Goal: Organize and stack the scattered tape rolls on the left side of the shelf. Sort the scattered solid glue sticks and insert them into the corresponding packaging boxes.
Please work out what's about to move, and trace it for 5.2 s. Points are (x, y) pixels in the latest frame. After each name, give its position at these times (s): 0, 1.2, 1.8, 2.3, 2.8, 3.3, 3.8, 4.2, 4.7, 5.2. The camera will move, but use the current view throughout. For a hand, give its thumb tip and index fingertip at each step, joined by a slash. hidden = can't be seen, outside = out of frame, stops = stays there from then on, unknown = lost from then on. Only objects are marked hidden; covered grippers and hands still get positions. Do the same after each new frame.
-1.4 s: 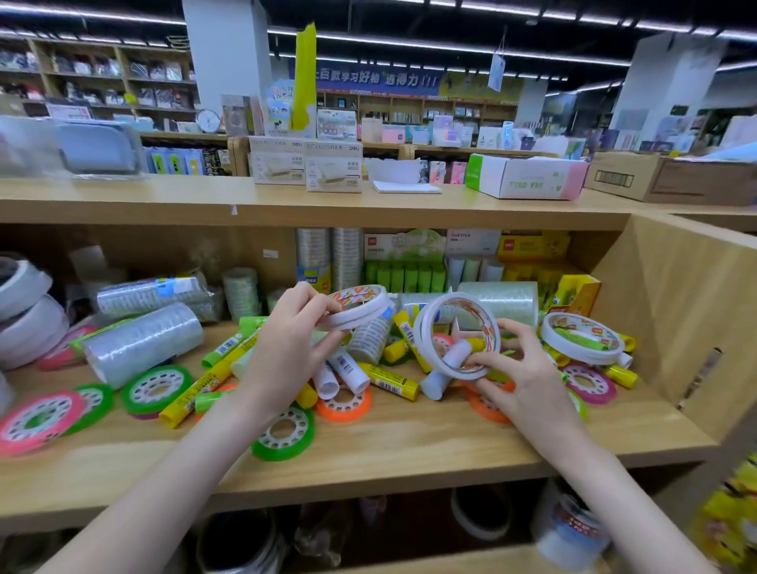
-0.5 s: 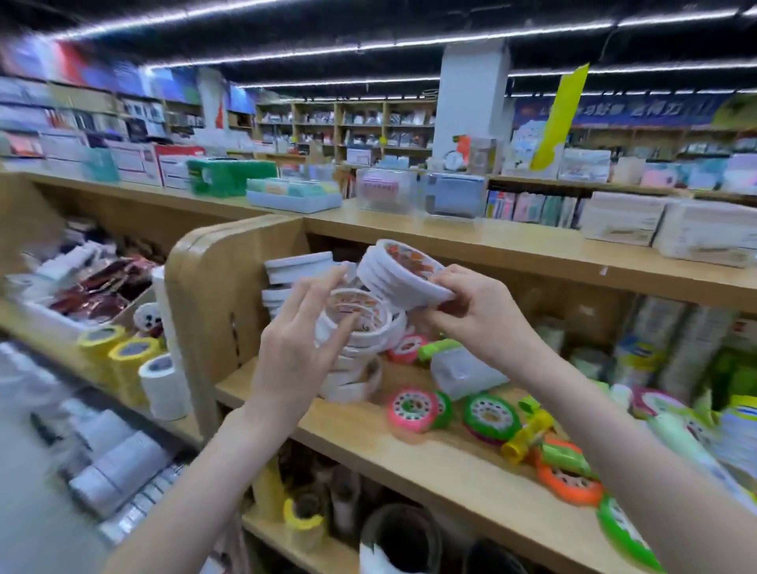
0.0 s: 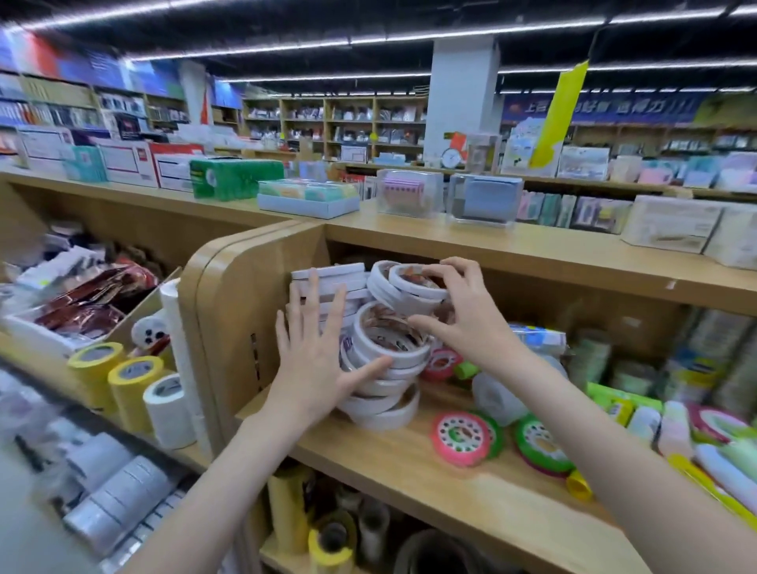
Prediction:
bluish clear tape stack: (511, 394) (511, 394) (511, 394) (529, 394) (552, 391) stops
green glue stick: (476, 365) (476, 365) (476, 365) (476, 365) (490, 360) (496, 362) (518, 393) (575, 401) (630, 398) (637, 430)
bunch of yellow, green and white glue sticks: (631, 487) (631, 487) (631, 487) (631, 487) (631, 487) (645, 519) (690, 424) outside outside (752, 486)
left hand: (391, 359)/(339, 278) (377, 354)/(337, 286) (495, 425)/(500, 386) (489, 391)/(480, 358) (476, 373)/(482, 366) (481, 375)/(488, 372) (495, 406)/(507, 405) (565, 412)/(559, 413) (655, 412)/(602, 377) (661, 450)/(599, 387)
right hand: (405, 313)/(418, 268) (438, 291)/(427, 267) (608, 416)/(581, 373) (549, 397)/(508, 357) (623, 558)/(589, 492) (628, 523)/(597, 470) (666, 419)/(666, 388) (754, 477)/outside outside (753, 494)/(740, 431)

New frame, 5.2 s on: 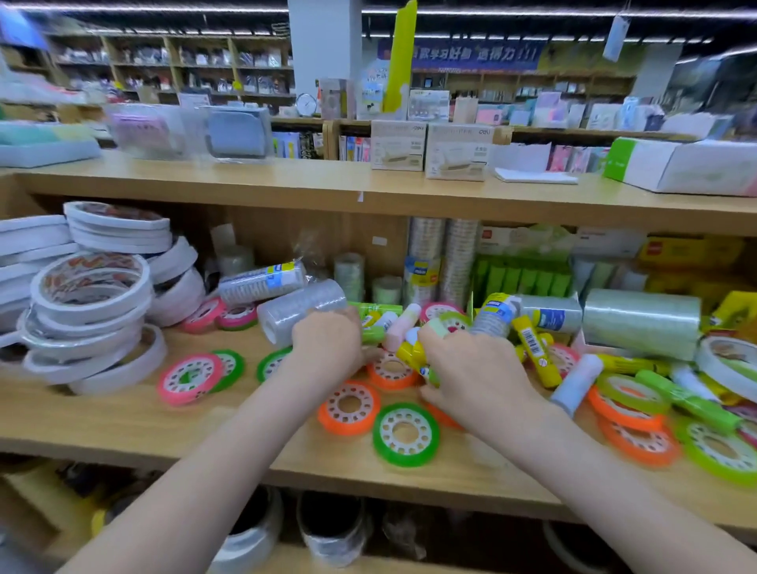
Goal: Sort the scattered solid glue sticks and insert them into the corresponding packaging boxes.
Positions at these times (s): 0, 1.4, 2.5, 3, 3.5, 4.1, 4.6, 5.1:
green glue stick: (371, 334) (335, 320) (588, 301) (592, 301) (622, 317) (659, 255) (693, 272) outside
bunch of yellow, green and white glue sticks: (420, 356) (476, 322) (729, 302) (709, 314) (752, 325) outside stops
pair of green and pale glue sticks: (381, 315) (360, 300) (615, 282) (619, 281) (650, 290) outside (735, 297) (724, 311)
left hand: (382, 345)/(345, 304) (344, 325)/(324, 318) (613, 303)/(608, 295) (619, 302)/(611, 295) (649, 318)/(648, 314) (690, 263)/(664, 260) (682, 281)/(688, 260) (697, 309)/(687, 275)
right hand: (418, 362)/(415, 315) (450, 337)/(483, 333) (723, 313)/(746, 287) (688, 329)/(701, 276) outside outside outside outside

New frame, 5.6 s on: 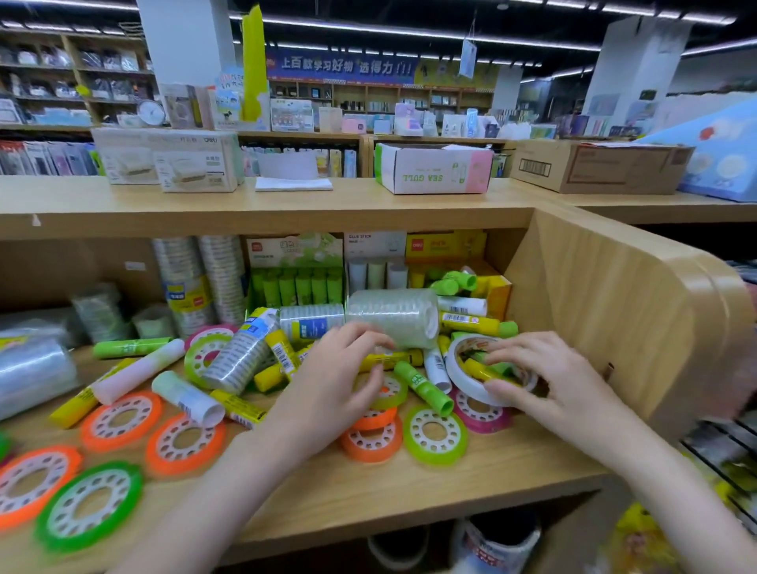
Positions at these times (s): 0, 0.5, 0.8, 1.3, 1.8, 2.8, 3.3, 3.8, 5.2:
single white tape roll: (490, 368) (495, 344) (316, 338) outside outside hidden hidden hidden hidden
white glue stick: (323, 398) (323, 398) (323, 398) (323, 398) (323, 398) (323, 398) (323, 398) (327, 375) (354, 274)
green glue stick: (422, 388) (422, 388) (422, 388) (422, 388) (422, 388) (422, 388) (422, 388) (422, 388) (430, 272)
left hand: (387, 363)/(395, 349) (410, 389)/(414, 363) (241, 369)/(256, 333) outside outside (10, 473)/(58, 423) (210, 443)/(226, 399) (337, 432)/(330, 407) (337, 271)/(349, 257)
right hand: (474, 384)/(474, 363) (503, 379)/(489, 371) (348, 372)/(353, 347) outside outside (277, 452)/(313, 432) (333, 453)/(354, 418) (415, 427)/(415, 409) (460, 287)/(445, 281)

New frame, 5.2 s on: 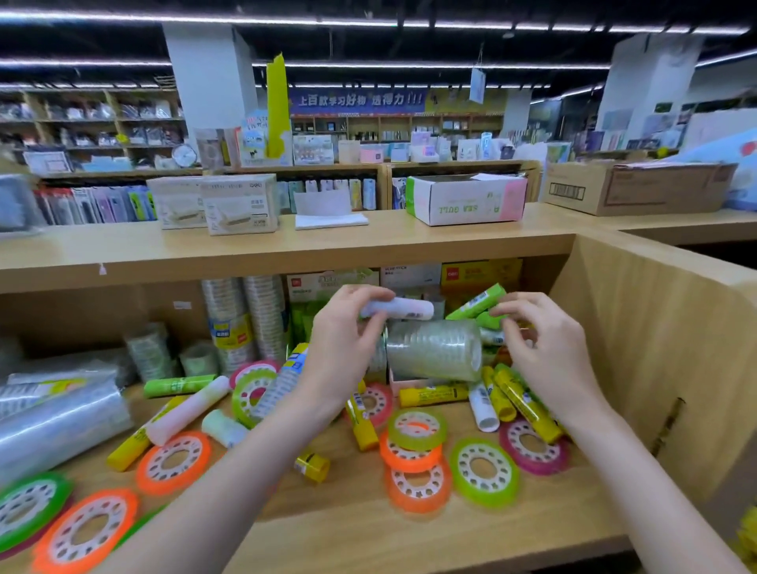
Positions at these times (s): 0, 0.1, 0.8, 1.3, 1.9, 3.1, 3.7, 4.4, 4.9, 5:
bluish clear tape stack: (62, 426) (62, 426) (62, 426) (62, 426) (75, 424) (11, 431) (5, 446) outside (16, 410) outside
greenish clear tape stack: (434, 350) (436, 350) (470, 338) (441, 331) (136, 353) (121, 384) (131, 383) (94, 391) (98, 387) (98, 387)
white glue stick: (399, 309) (397, 316) (412, 368) stops
left hand: (380, 306)/(391, 291) (390, 314)/(399, 305) (370, 371)/(373, 329) (333, 404)/(348, 390) (7, 473)/(9, 421) outside outside outside outside outside
right hand: (504, 317)/(488, 312) (473, 339)/(466, 315) (475, 354)/(493, 290) (442, 363)/(479, 281) (112, 386)/(99, 323) (126, 440)/(125, 427) (138, 414)/(124, 363) (63, 392)/(65, 358) (123, 451)/(129, 413) (116, 460)/(137, 429)

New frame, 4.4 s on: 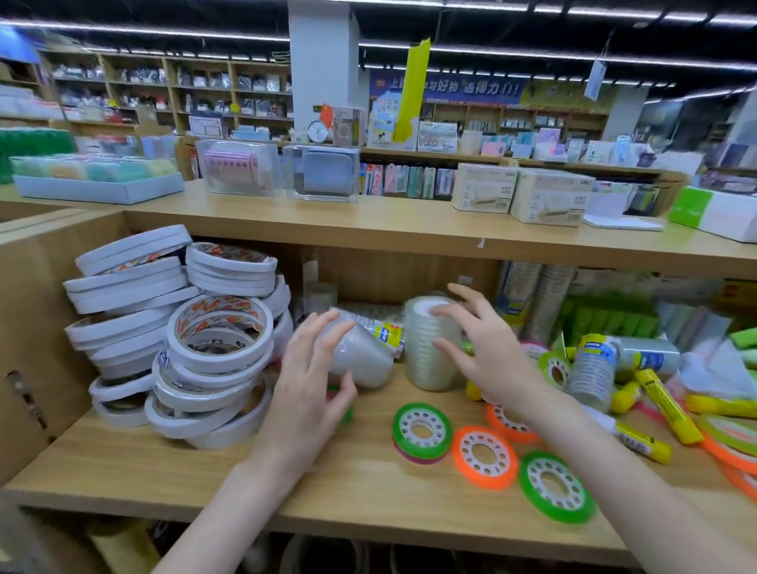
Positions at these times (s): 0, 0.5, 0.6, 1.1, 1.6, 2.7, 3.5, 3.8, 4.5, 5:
bluish clear tape stack: (357, 352) (378, 345) (378, 344) (371, 345) stops
bunch of pink, yellow and green glue sticks: (489, 371) (489, 371) (484, 363) (486, 355) (468, 352) (730, 329) outside stops
stack of orange and lime tape rolls: (733, 447) (733, 447) (733, 447) (733, 447) (733, 447) (733, 447) (733, 447) (733, 447) (751, 464) (753, 466)
left hand: (346, 371)/(351, 319) (382, 356)/(389, 316) (393, 366)/(399, 328) (425, 425)/(427, 412) (484, 435)/(468, 420) (592, 369)/(577, 359) (632, 373)/(619, 363) (670, 384)/(662, 376) outside outside
right hand: (434, 339)/(429, 311) (476, 397)/(460, 366) (466, 403)/(456, 380) (484, 381)/(471, 343) (475, 374)/(485, 360) (721, 350)/(721, 320) (731, 370)/(735, 347) outside outside outside

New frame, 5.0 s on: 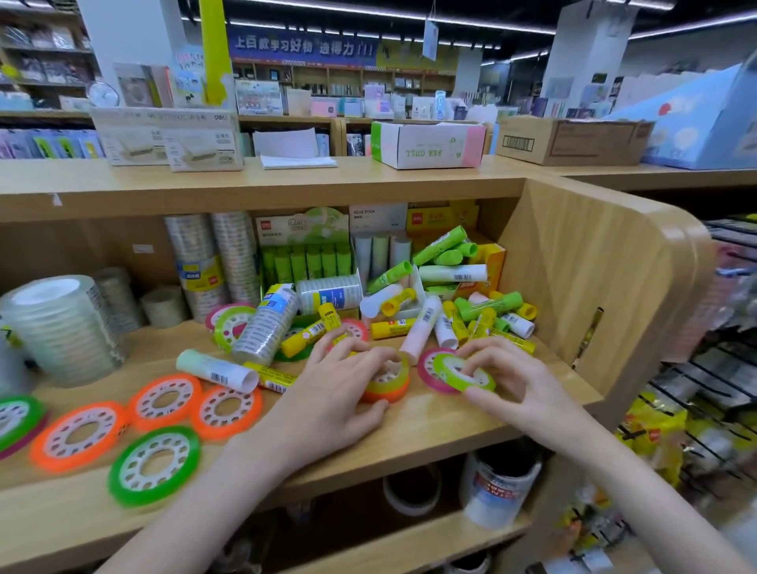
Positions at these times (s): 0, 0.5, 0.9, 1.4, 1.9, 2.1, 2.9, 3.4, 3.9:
pale green glue stick: (218, 370) (218, 370) (218, 370) (218, 370) (218, 370) (218, 370) (154, 331) (186, 327) (177, 328)
stack of orange and lime tape rolls: (386, 378) (381, 380) (375, 381) (331, 352) (43, 432) outside outside outside (58, 413)
lime green tape roll: (464, 373) (462, 366) (459, 366) (445, 356) (213, 419) (149, 434) (134, 389) (126, 366) (126, 366)
magenta tape roll: (436, 369) (449, 375) (448, 376) (434, 368) (194, 442) (185, 432) (156, 399) (142, 384) (142, 384)
left hand: (392, 402)/(400, 358) (406, 404)/(388, 357) (398, 406)/(381, 357) (359, 373)/(335, 318) (104, 439)/(26, 394) (27, 498)/(52, 409) outside outside (66, 414)/(59, 397)
right hand: (462, 397)/(460, 382) (449, 392)/(453, 374) (448, 395)/(446, 368) (437, 384)/(432, 339) (204, 454)/(193, 408) (106, 502)/(108, 433) (61, 381)/(106, 339) (156, 327)/(160, 308) (156, 329)/(162, 311)

